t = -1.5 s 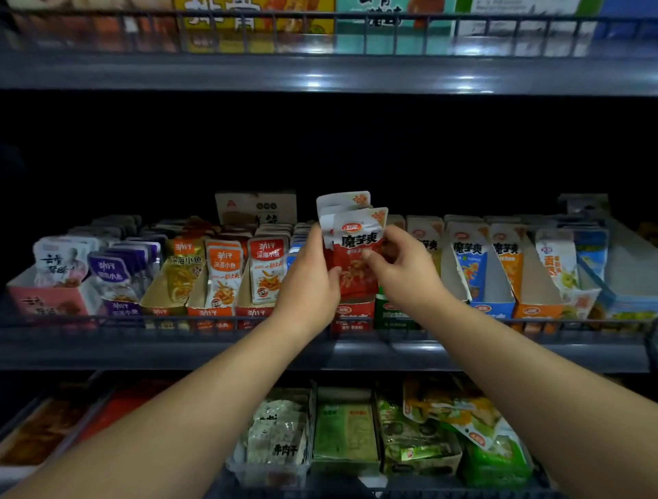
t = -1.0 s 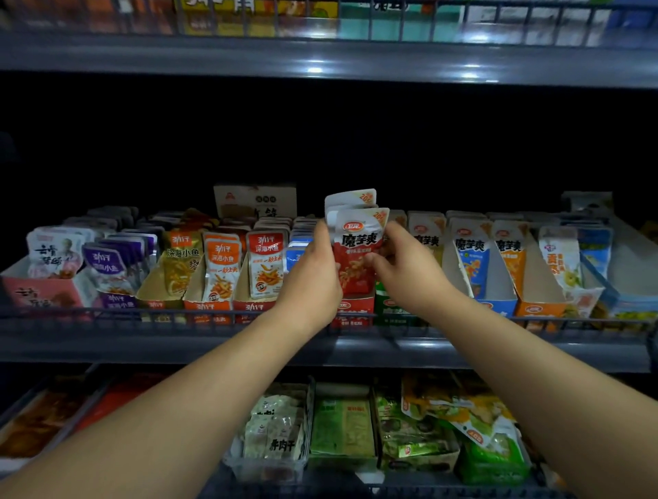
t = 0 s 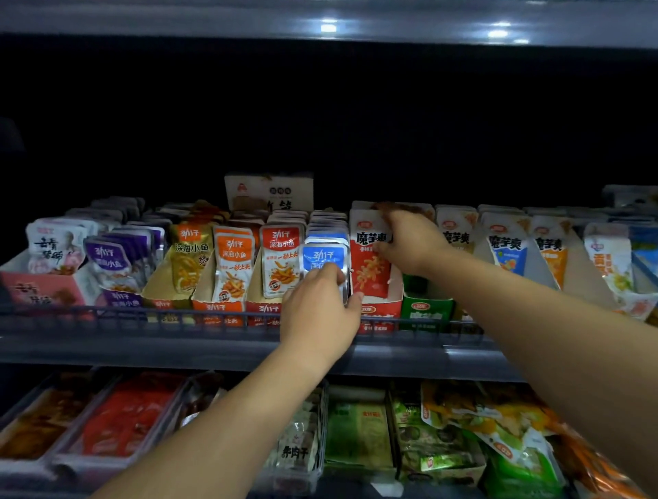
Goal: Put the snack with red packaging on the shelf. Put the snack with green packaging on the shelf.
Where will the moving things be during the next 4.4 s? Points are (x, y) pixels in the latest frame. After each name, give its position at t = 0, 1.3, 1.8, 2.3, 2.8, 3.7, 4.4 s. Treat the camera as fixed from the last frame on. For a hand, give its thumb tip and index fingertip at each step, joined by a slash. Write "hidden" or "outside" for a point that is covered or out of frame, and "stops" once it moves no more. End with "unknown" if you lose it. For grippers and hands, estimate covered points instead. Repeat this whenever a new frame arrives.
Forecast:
left hand: (358, 287)/(343, 276) (278, 444)/(273, 434) outside outside outside outside outside
right hand: (373, 243)/(376, 211) outside outside outside outside outside outside

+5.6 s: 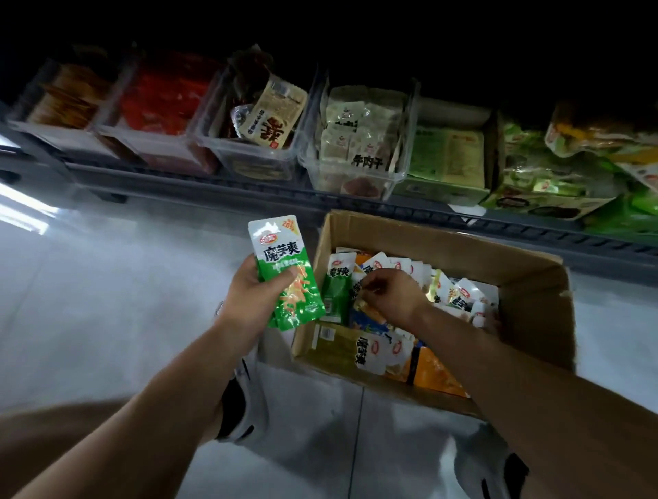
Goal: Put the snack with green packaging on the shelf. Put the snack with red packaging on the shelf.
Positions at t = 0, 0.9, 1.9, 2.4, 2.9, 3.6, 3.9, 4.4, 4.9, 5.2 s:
green snack packet: (285, 272) (298, 272) (358, 296) hidden hidden hidden hidden hidden hidden hidden
green snack packet: (337, 286) (415, 303) (400, 312) (525, 219) hidden hidden hidden outside outside hidden
left hand: (296, 270)/(288, 257) (313, 272)/(303, 256) (378, 290)/(384, 273) (567, 139)/(474, 92) unknown
right hand: (363, 292)/(361, 287) (433, 323)/(439, 317) (408, 284)/(422, 299) (553, 173)/(548, 162) unknown

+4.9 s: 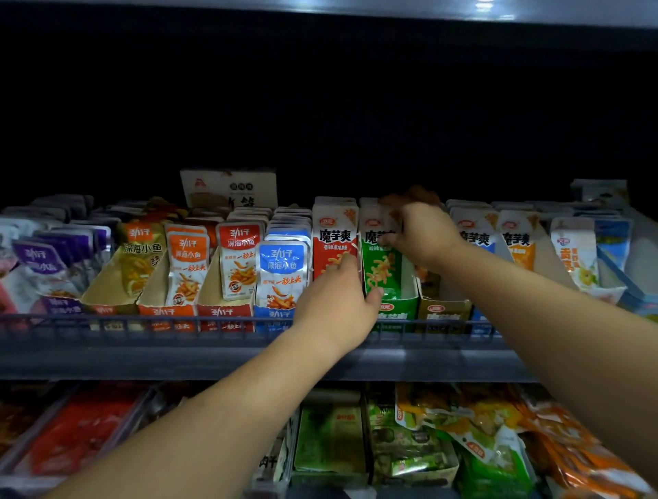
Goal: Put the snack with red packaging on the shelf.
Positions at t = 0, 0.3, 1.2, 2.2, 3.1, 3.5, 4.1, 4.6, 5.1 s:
left hand: (380, 282)/(359, 262) (374, 288)/(363, 267) outside outside outside outside outside outside outside
right hand: (379, 237)/(381, 198) (397, 261)/(401, 227) outside outside outside outside outside outside outside

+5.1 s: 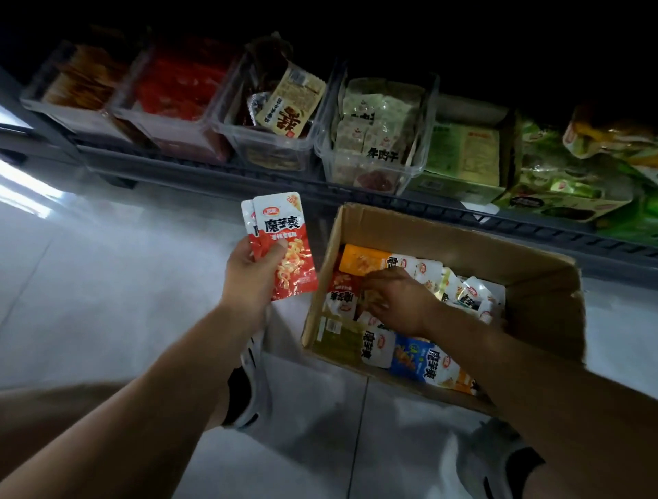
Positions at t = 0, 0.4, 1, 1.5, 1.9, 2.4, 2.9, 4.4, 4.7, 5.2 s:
red snack packet: (250, 231) (264, 231) (262, 232) (262, 234) (262, 233) (262, 233) hidden hidden hidden hidden
red snack packet: (285, 245) (298, 239) (298, 241) (296, 242) (297, 242) (297, 241) (307, 236) (273, 235) stops
red snack packet: (344, 291) (344, 291) (344, 291) (344, 291) (344, 291) (343, 289) (397, 280) (302, 256) stops
red snack packet: hidden hidden hidden hidden hidden hidden (350, 304) (351, 295) (358, 304) (377, 302)
left hand: (286, 240)/(281, 233) (294, 236)/(287, 228) (294, 238)/(285, 230) (294, 241)/(284, 232) (295, 240)/(285, 230) (294, 240)/(286, 228) (308, 232)/(306, 222) (299, 243)/(291, 237) stops
right hand: (365, 302)/(357, 282) (349, 312)/(347, 285) (362, 316)/(360, 301) (337, 301)/(354, 282) (349, 299)/(366, 284) (343, 295)/(354, 290) (436, 266)/(430, 271) (359, 308)/(351, 287) (368, 330)/(358, 322) (375, 318)/(386, 293)

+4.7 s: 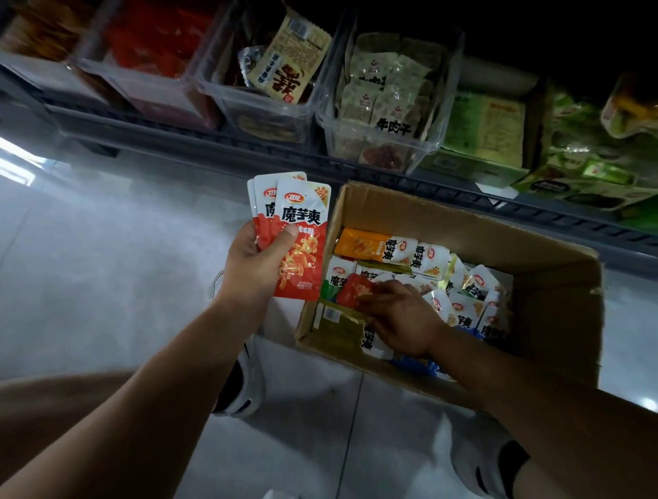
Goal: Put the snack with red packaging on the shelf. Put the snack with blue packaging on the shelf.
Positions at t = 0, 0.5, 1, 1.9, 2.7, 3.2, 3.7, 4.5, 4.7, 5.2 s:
red snack packet: (265, 218) (269, 218) (282, 222) hidden hidden hidden hidden hidden hidden hidden
red snack packet: (300, 240) (304, 242) (317, 248) (384, 276) hidden hidden hidden hidden hidden hidden
red snack packet: (359, 293) (378, 291) (462, 268) (436, 317) hidden hidden hidden hidden hidden hidden
left hand: (295, 225)/(286, 216) (298, 227)/(290, 218) (317, 233)/(310, 223) (409, 298)/(400, 267) outside unknown
right hand: (368, 320)/(358, 310) (376, 306)/(388, 279) (463, 264)/(456, 259) (435, 269)/(439, 188) outside unknown

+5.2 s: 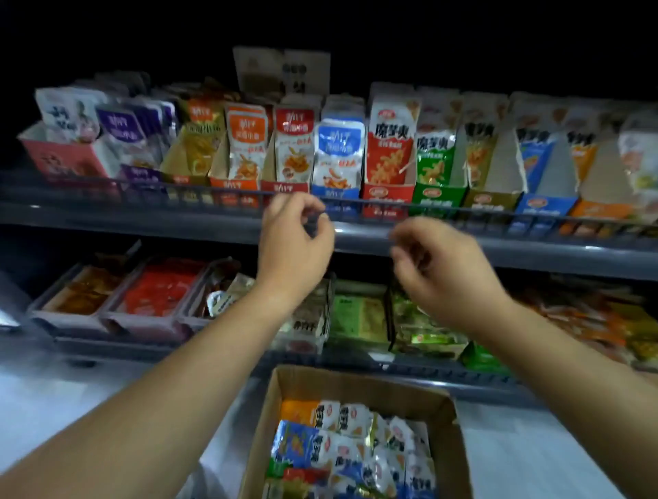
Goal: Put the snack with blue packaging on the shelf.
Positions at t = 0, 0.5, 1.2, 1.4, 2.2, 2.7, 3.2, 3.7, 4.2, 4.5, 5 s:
blue snack packet: hidden (354, 472) (351, 459) (326, 428) (252, 412) (281, 404) hidden hidden hidden hidden hidden
blue snack packet: (303, 446) (303, 446) (303, 446) (303, 446) (303, 446) (323, 432) (285, 430) (289, 429) (317, 436) (299, 425) (285, 424)
blue snack packet: outside outside outside outside outside outside outside (371, 453) (342, 463) (321, 439) (310, 433)
left hand: (322, 218)/(325, 215) (270, 404)/(265, 403) (282, 421)/(266, 401) (317, 417)/(303, 378) (250, 403)/(252, 402) (287, 398)/(291, 390) (294, 429)/(296, 419) (298, 426)/(298, 414) (336, 444)/(340, 436) (317, 437)/(320, 420) (305, 432)/(308, 416)
right hand: (395, 250)/(391, 239) (377, 459)/(377, 461) (383, 444)/(381, 448) (362, 401)/(359, 405) (326, 447)/(328, 436) (338, 390)/(334, 393) outside/(391, 498) (394, 440)/(388, 441) (340, 419)/(350, 414) (384, 413)/(380, 412) (390, 446)/(385, 447)

